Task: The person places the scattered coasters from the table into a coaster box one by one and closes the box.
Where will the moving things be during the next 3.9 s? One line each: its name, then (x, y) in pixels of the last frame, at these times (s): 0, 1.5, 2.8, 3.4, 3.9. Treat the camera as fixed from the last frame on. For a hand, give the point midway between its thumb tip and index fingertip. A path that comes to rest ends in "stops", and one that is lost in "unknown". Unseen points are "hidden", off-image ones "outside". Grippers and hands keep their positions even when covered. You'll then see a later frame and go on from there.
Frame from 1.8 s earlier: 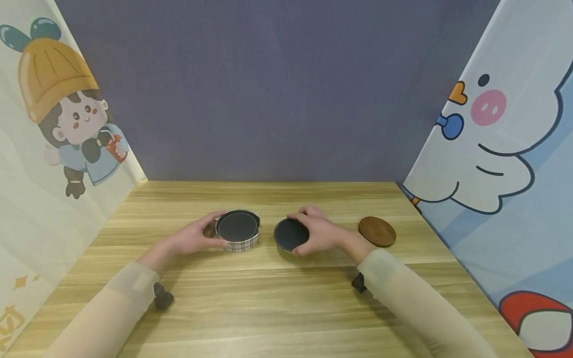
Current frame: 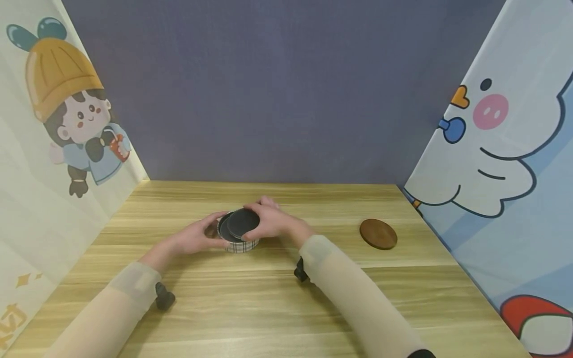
right hand: (244, 223) (237, 227) (276, 223) (323, 234) (368, 229)

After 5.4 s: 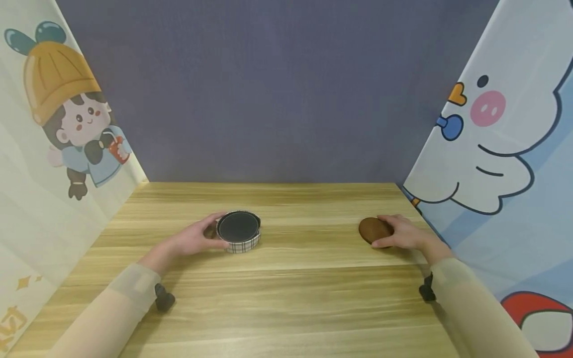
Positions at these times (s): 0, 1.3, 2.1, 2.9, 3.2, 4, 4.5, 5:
brown round coaster: (375, 231) (358, 226) (323, 225) (293, 220) (281, 220) (244, 221) (236, 224) (235, 225)
right hand: (380, 231) (361, 227) (326, 225) (295, 219) (282, 220) (246, 221) (238, 223) (236, 224)

